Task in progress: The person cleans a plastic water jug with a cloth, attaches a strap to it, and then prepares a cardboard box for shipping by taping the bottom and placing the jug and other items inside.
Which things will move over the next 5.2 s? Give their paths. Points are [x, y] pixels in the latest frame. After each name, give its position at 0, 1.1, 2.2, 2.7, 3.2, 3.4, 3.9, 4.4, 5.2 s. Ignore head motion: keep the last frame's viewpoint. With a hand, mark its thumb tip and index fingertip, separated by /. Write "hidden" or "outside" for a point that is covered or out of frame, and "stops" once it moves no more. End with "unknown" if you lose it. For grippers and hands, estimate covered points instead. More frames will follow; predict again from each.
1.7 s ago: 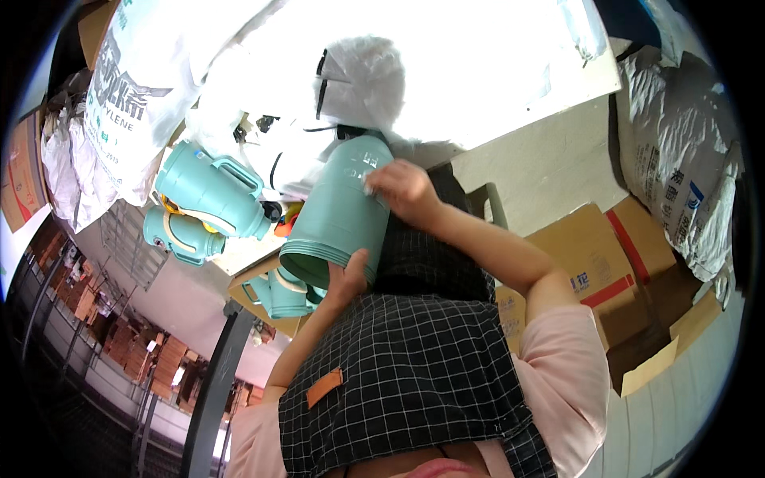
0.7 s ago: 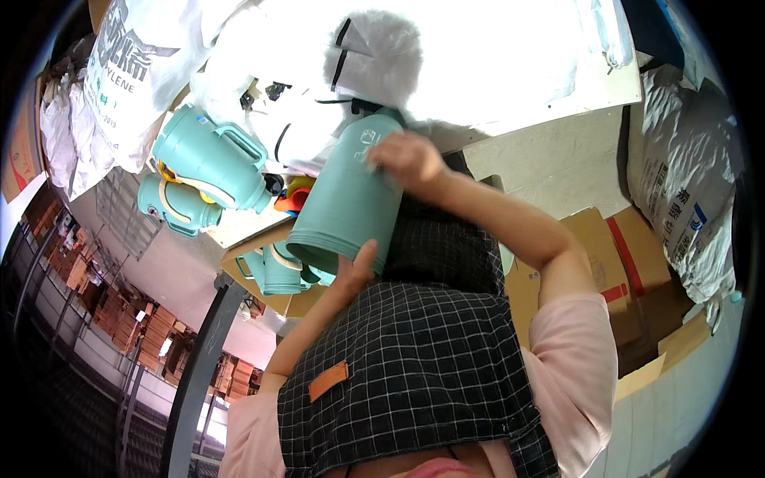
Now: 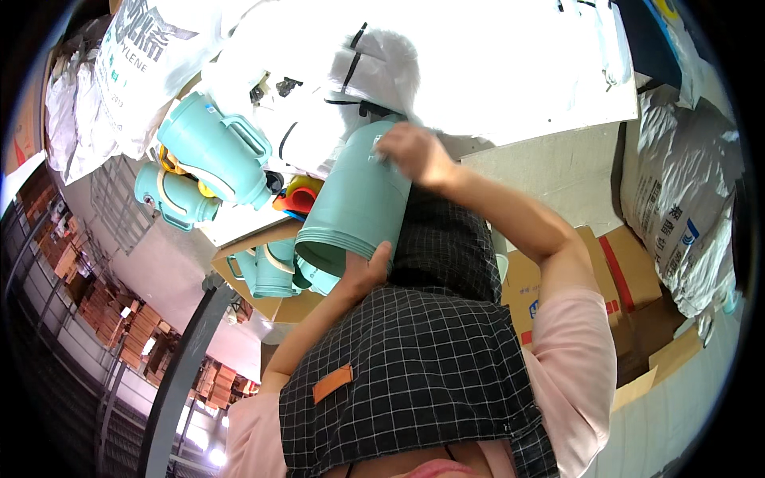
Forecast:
large teal plastic jug: [357, 197] [362, 199] [356, 193] [381, 106] [320, 193] [263, 232] [258, 258] [266, 246] [289, 235]
small white cloth: [380, 152] [383, 145] [390, 132] outside hidden [74, 60] [267, 345] [279, 349] [267, 332]
left hand: [386, 245]/[380, 222] [392, 249]/[388, 226] [380, 238]/[369, 210] [374, 280]/[378, 249] [201, 313]/[207, 276] [49, 252]/[37, 155] [82, 172]/[108, 102] [92, 154]/[120, 92] [108, 136]/[142, 79]
right hand: [389, 153]/[385, 155] [398, 149]/[391, 146] [401, 134]/[395, 130] outside unknown

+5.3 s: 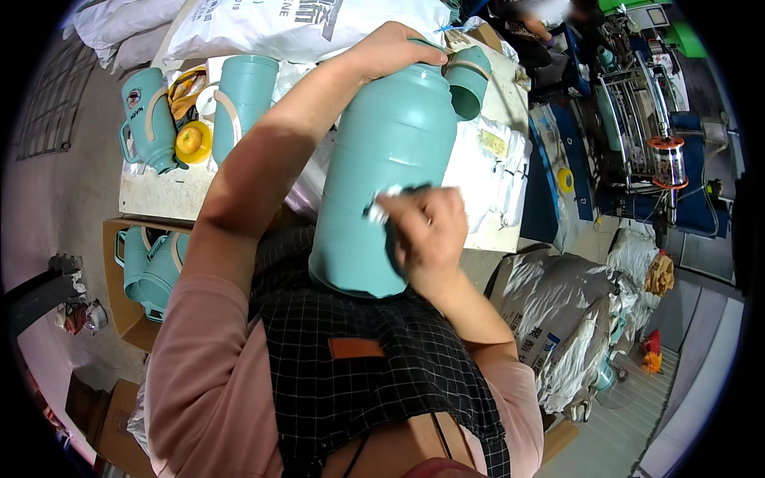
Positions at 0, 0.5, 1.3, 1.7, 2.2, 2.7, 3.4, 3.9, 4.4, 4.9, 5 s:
large teal plastic jug: [382, 173] [376, 187] [384, 179] [389, 165] [386, 169] [393, 174] [376, 150] [361, 138] [346, 132] [332, 131] [333, 132]
small white cloth: [381, 207] [378, 157] [393, 170] [399, 182] [404, 204] [441, 136] [474, 149] [408, 146] [449, 136] [443, 139] [440, 139]
left hand: [444, 61]/[436, 61] [448, 69]/[438, 66] [439, 72]/[432, 69] [451, 60]/[441, 62] [448, 61]/[437, 62] [459, 69]/[451, 67] [399, 22]/[413, 22] [364, 10]/[380, 12] [336, 8]/[353, 10] [316, 10]/[335, 11] [314, 11]/[333, 12]
right hand: [397, 214]/[387, 199] [395, 180]/[381, 168] [403, 185]/[399, 175] [422, 174]/[417, 163] [421, 199]/[415, 189] [446, 154]/[441, 139] [472, 156]/[475, 146] [416, 158]/[413, 146] [445, 141]/[445, 135] [440, 143]/[444, 142] [436, 144]/[440, 143]

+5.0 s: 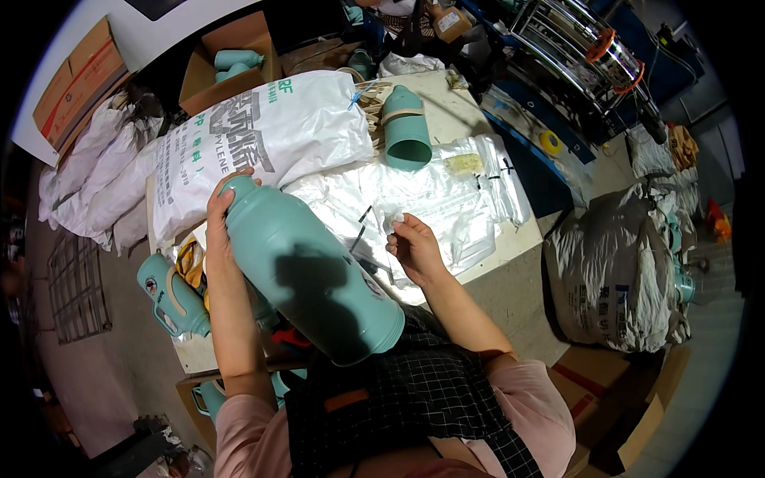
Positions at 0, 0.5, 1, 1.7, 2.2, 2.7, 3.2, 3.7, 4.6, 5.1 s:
large teal plastic jug: [306, 271] [307, 273] [304, 274] [285, 267] [364, 245] [450, 216] [440, 212] [444, 207] [437, 288] [422, 293]
small white cloth: [396, 219] [399, 226] [411, 227] hidden hidden hidden hidden hidden hidden hidden
beige plastic strap handle: hidden hidden hidden hidden hidden hidden [346, 77] [414, 96] [426, 139] [446, 184]
left hand: [231, 191]/[247, 173] [229, 194]/[247, 177] [229, 195]/[247, 177] [212, 185]/[215, 163] [319, 222]/[326, 212] [409, 177]/[406, 171] [341, 92]/[339, 97] [408, 106]/[405, 103] [397, 183]/[403, 209] [379, 230]/[383, 247]
right hand: [395, 224]/[398, 222] [396, 231]/[401, 232] [412, 227]/[412, 229] [351, 232]/[351, 223] [395, 144]/[393, 137] [483, 199]/[503, 182] [452, 200]/[461, 178] [448, 198]/[478, 160] [468, 322]/[516, 228] [432, 335]/[438, 241]

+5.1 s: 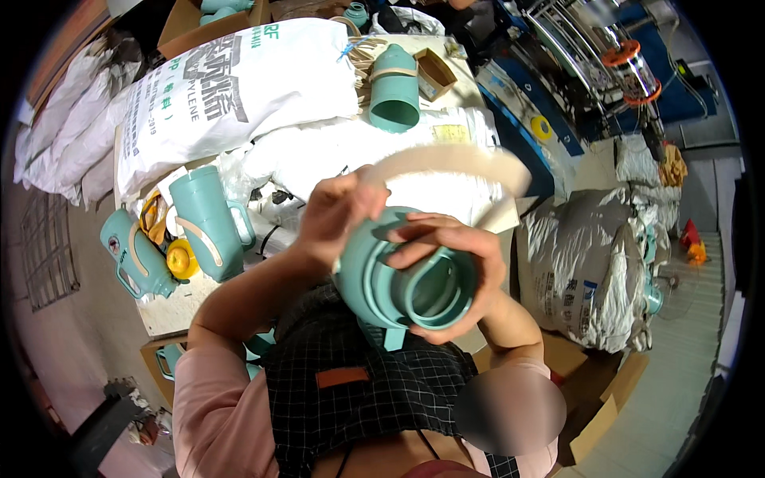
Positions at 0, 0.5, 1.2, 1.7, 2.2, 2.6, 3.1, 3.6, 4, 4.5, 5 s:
large teal plastic jug: [400, 272] [316, 259] [361, 221] [336, 166] [279, 192] [250, 361] [261, 372] stops
beige plastic strap handle: [448, 159] [335, 108] hidden hidden [236, 176] [198, 366] hidden hidden hidden hidden hidden
teal jug with beige strap: [209, 221] [209, 221] [209, 221] [220, 216] [198, 242] [218, 414] [223, 425] stops
teal jug with beige strap: [394, 88] [394, 88] [394, 88] [394, 88] [394, 88] [394, 88] [394, 88] [406, 95] [349, 208] [238, 346] [247, 428]
left hand: [365, 203]/[365, 221] [341, 265]/[307, 193] [323, 239]/[266, 167] [242, 286]/[226, 293] [250, 296]/[233, 293] [265, 421]/[259, 431] [238, 357]/[224, 365] [278, 278]/[268, 268] [255, 217]/[257, 203] [195, 385]/[200, 364] [331, 428]/[345, 422]
right hand: [413, 327]/[436, 227] [377, 159]/[363, 142] [404, 198]/[393, 201] [386, 181]/[370, 182] [307, 222]/[300, 218] [237, 358]/[237, 352] [352, 142]/[351, 144] [400, 117]/[394, 128] [431, 212]/[417, 214] [284, 295]/[278, 298] [284, 355]/[286, 354]

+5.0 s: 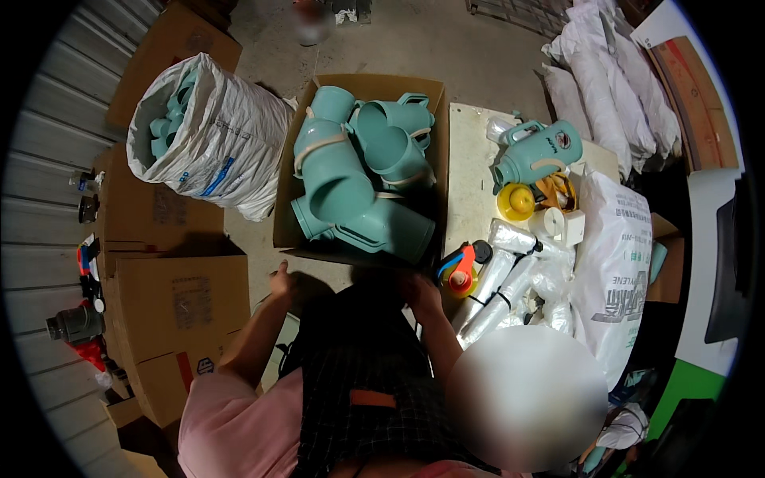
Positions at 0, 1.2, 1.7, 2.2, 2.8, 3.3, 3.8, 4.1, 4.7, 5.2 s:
large teal plastic jug: [388, 229] [400, 112] [385, 60] hidden hidden hidden hidden hidden hidden hidden
teal jug with beige strap: [330, 110] [365, 24] outside [373, 0] [353, 8] outside outside outside outside outside
teal jug with beige strap: [332, 173] [362, 41] [381, 8] [361, 15] [338, 24] [339, 14] [340, 3] outside outside outside
open cardboard box of teal jugs: [362, 171] [391, 58] [405, 25] [361, 55] [377, 56] [377, 4] [343, 2] outside outside [252, 1]
teal jug with beige strap: hidden [526, 138] [526, 138] [526, 138] [512, 81] [399, 31] [363, 64] [301, 50] [273, 39] [250, 30]
left hand: [285, 261]/[280, 272] [302, 103]/[298, 102] [350, 61]/[357, 66] [321, 54]/[318, 65] [331, 70]/[332, 75] [349, 65]/[349, 74] [333, 69]/[333, 74] [281, 51]/[282, 54] [320, 55]/[312, 65] [283, 51]/[276, 56]
right hand: [412, 278]/[405, 275] [394, 137]/[391, 136] [386, 85]/[383, 86] [521, 164]/[519, 175] [519, 86]/[523, 94] [434, 39]/[435, 37] [436, 50]/[432, 58] [353, 58]/[353, 61] [395, 16]/[400, 21] [364, 24]/[364, 25]

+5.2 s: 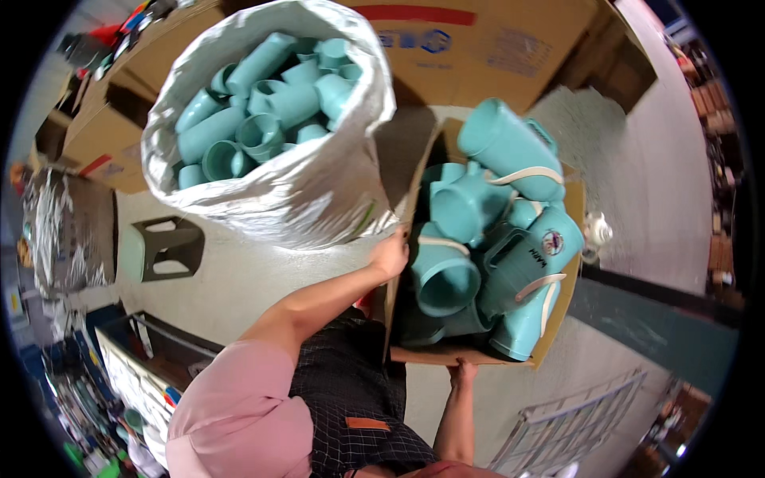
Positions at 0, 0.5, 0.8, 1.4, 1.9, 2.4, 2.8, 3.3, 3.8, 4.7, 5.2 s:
open cardboard box of teal jugs: [488, 245] [391, 217] stops
white printed polypropylene sack: [206, 476] [206, 476] [206, 476] [206, 476] [206, 476] [206, 476] [206, 476] [207, 477] [195, 472] [208, 443] outside
left hand: [403, 252]/[400, 233] [343, 329]/[337, 313] [315, 391]/[314, 387] [378, 466]/[376, 462] outside outside outside outside outside outside outside
right hand: [459, 358]/[463, 352] [476, 215]/[468, 217] [401, 250]/[407, 253] [313, 401]/[315, 397] outside/[293, 476] outside outside outside outside [240, 469]/[245, 463] outside

